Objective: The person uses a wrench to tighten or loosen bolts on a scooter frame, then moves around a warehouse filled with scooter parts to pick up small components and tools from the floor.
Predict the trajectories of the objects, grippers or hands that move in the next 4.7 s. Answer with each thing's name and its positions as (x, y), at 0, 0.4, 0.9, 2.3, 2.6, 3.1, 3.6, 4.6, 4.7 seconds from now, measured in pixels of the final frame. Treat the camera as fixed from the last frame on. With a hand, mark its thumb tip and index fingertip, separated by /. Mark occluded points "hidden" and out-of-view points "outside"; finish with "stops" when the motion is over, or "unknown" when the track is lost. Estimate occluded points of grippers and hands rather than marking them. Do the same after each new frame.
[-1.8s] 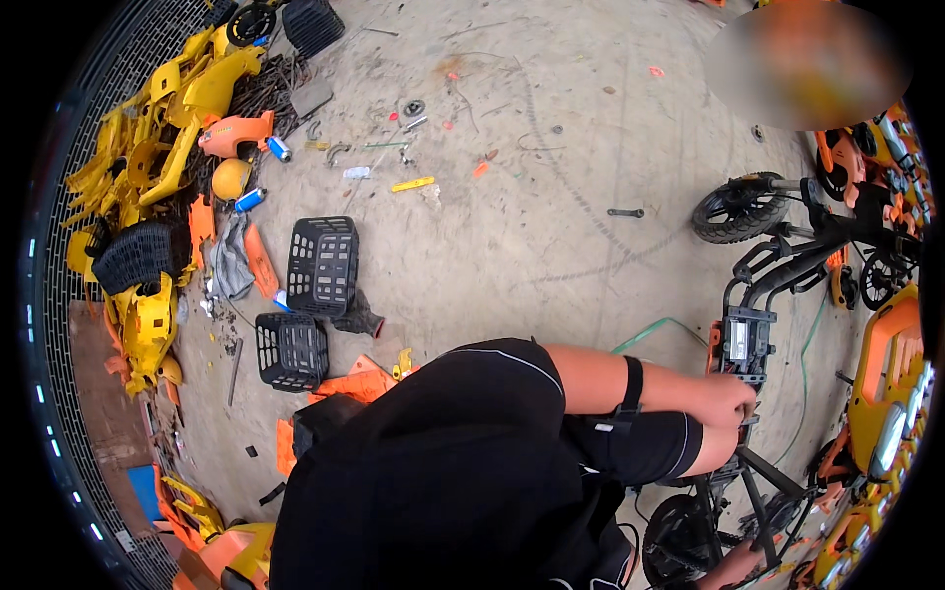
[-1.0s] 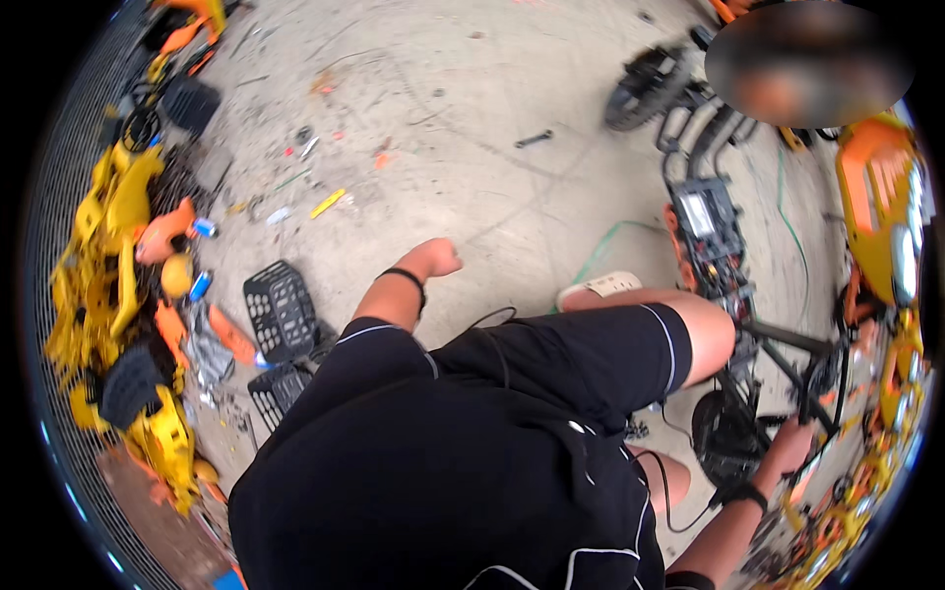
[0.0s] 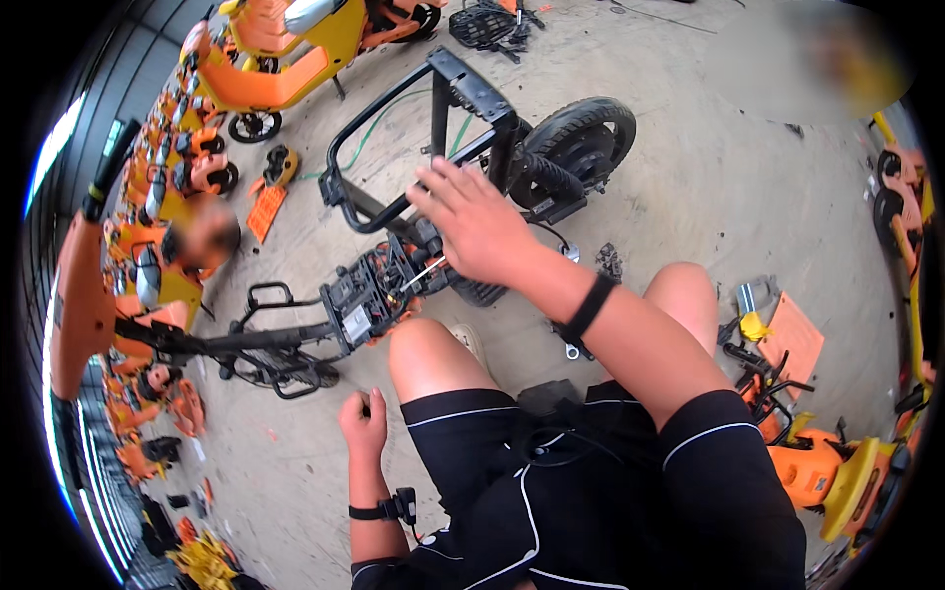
left hand: (375, 392)/(369, 412) (379, 264)/(366, 230) (424, 200)/(418, 199) (420, 206)/(420, 199) (431, 206)/(429, 195) (436, 221)/(419, 218) (432, 235)/(413, 228) (460, 229)/(449, 223) (463, 234)/(453, 230)
right hand: (449, 239)/(421, 193) (566, 294)/(567, 284) (533, 216)/(535, 221) (519, 242)/(536, 253) (564, 381)/(569, 376) (567, 418)/(566, 416) (566, 413)/(563, 418) outside outside

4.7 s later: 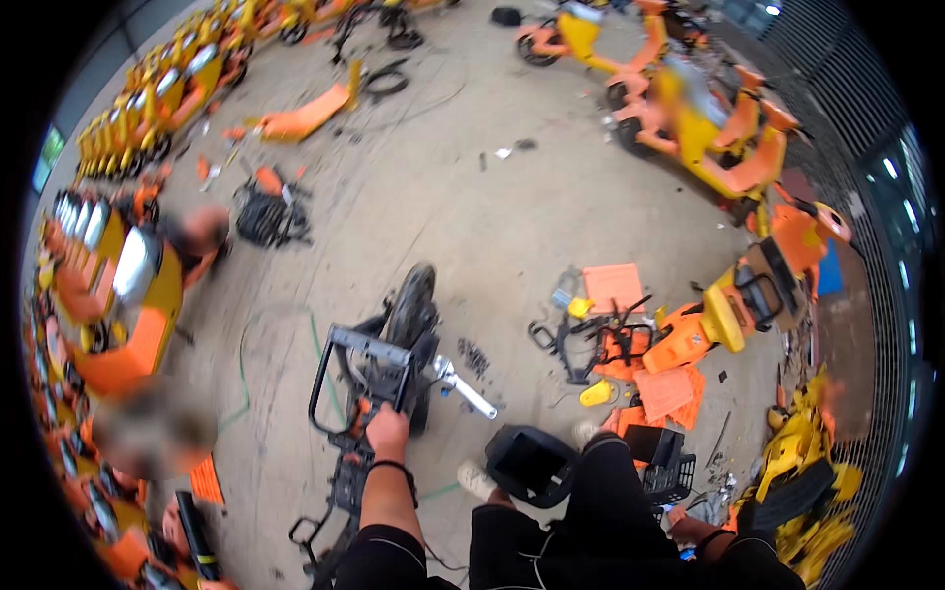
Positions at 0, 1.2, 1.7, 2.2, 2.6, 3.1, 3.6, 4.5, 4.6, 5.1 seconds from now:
left hand: (396, 415)/(388, 416) (561, 424)/(559, 414) (496, 491)/(487, 482) (594, 563)/(589, 550) (621, 529)/(612, 520) (688, 561)/(686, 551) (659, 479)/(652, 477) (651, 568)/(647, 572) outside (626, 582)/outside
right hand: (670, 534)/(672, 531) outside outside outside outside outside outside outside outside outside

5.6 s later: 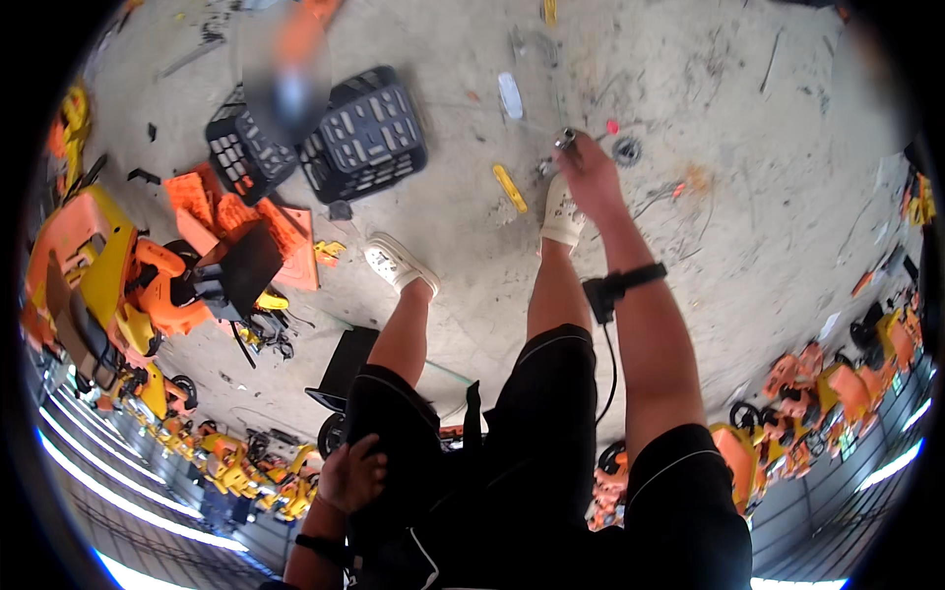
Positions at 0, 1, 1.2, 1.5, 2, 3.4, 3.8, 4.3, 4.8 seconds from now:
long steel socket: (565, 140) (246, 583) outside (708, 370) (706, 417) hidden (858, 103) hidden hidden
short steel socket: hidden hidden hidden hidden hidden (849, 91) (849, 91) (830, 91) (869, 105)
left hand: (339, 448)/(375, 440) outside outside/(240, 551) (331, 400)/(320, 386) (829, 289)/(813, 244) unknown
right hand: (556, 154)/(564, 137) outside/(241, 580) outside (690, 370)/(689, 363) (693, 428)/(695, 426) unknown

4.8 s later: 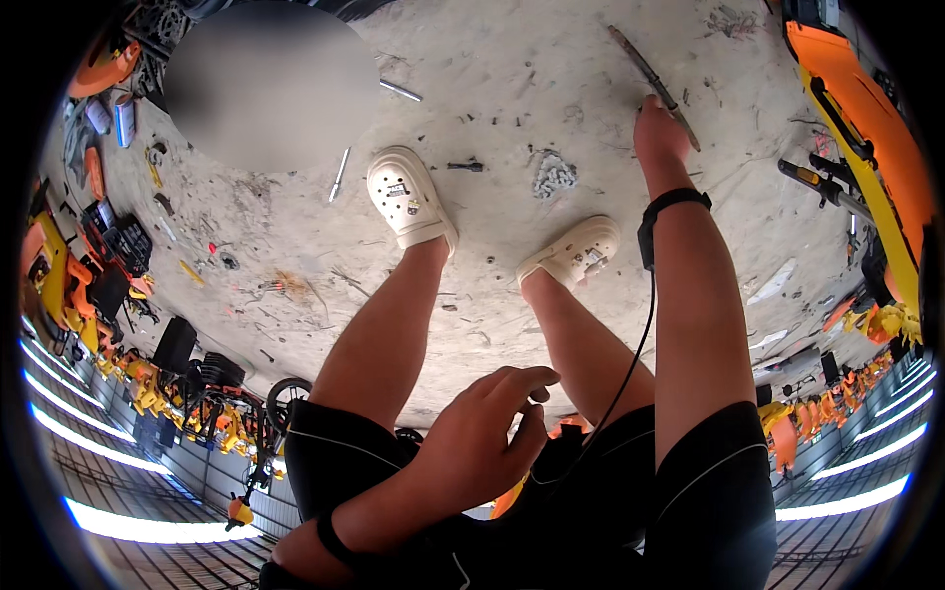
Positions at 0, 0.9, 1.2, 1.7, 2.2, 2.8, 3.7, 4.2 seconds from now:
short steel socket: (641, 208) outside hidden outside outside outside (458, 582) (588, 532)
small shiny metal adapter: (650, 103) hidden hidden outside outside outside outside (568, 580)
left hand: (534, 414)/(551, 380) (318, 560)/(308, 533) (198, 570)/(180, 547) outside outside (401, 587)/(393, 583) (450, 581)/(450, 573) (573, 528)/(580, 525)

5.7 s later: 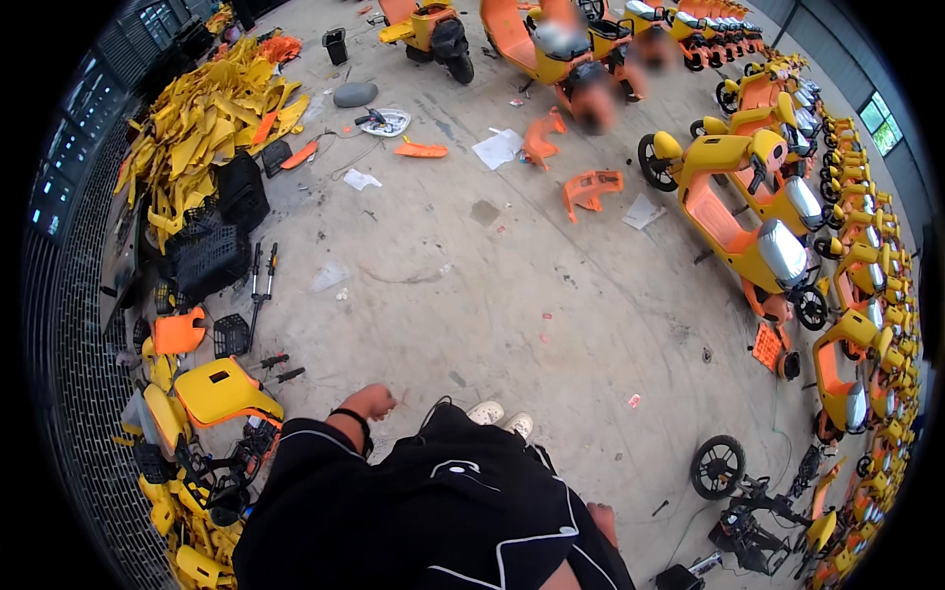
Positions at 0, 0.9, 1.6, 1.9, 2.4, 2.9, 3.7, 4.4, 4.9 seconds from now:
long steel socket: hidden (569, 287) (376, 73) (368, 125) (419, 128) (360, 159) (305, 195) (297, 168) (315, 60)
short steel socket: hidden (345, 305) (276, 270) (253, 257) (222, 239) (238, 209) (259, 175) (260, 180) hidden
small shiny metal adapter: hidden (345, 305) (276, 270) (253, 257) (222, 239) (238, 209) (259, 175) (260, 180) hidden
slim chrome deep socket: hidden hidden (300, 190) (300, 190) (300, 190) (300, 190) (300, 190) (296, 174) (319, 60)
left hand: (394, 403)/(389, 410) (342, 311)/(350, 307) (369, 360)/(371, 358) (358, 324)/(363, 326) (227, 233)/(228, 238) (229, 192)/(231, 198) (263, 171)/(262, 174) (263, 178)/(262, 181) (223, 143)/(224, 147)
right hand: (586, 505)/(588, 511) (567, 278)/(562, 283) (382, 51)/(365, 67) (357, 121)/(359, 128) (416, 121)/(415, 120) (336, 119)/(346, 121) (306, 189)/(306, 192) (301, 164)/(299, 167) (318, 52)/(321, 56)

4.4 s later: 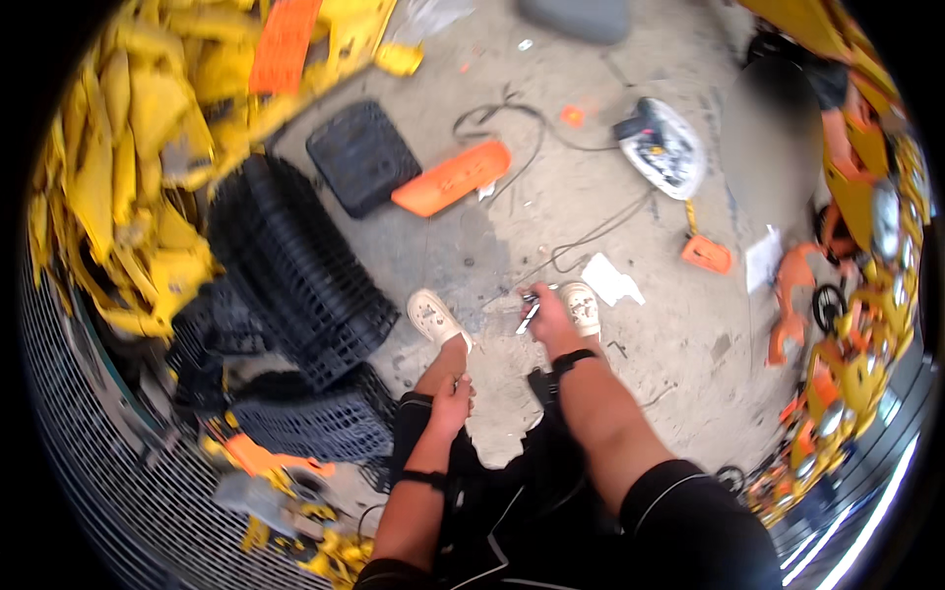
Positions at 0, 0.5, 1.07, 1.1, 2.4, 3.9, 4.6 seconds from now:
long steel socket: (529, 302) (854, 412) (794, 447) (790, 445) (706, 492) (832, 408) (904, 178)
slim chrome deep socket: (527, 319) (853, 398) (792, 439) (787, 437) (697, 494) (856, 361) (795, 278)
left hand: (465, 378)/(467, 387) (257, 348)/(265, 346) (441, 435)/(414, 436) (450, 407)/(421, 407) (817, 237)/(803, 226) (862, 372)/(841, 363) unknown
right hand: (532, 281)/(525, 289) (876, 392)/(869, 369) (816, 427)/(804, 440) (813, 425)/(801, 439) (715, 487)/(720, 476) (862, 394)/(848, 395) (805, 229)/(794, 239)

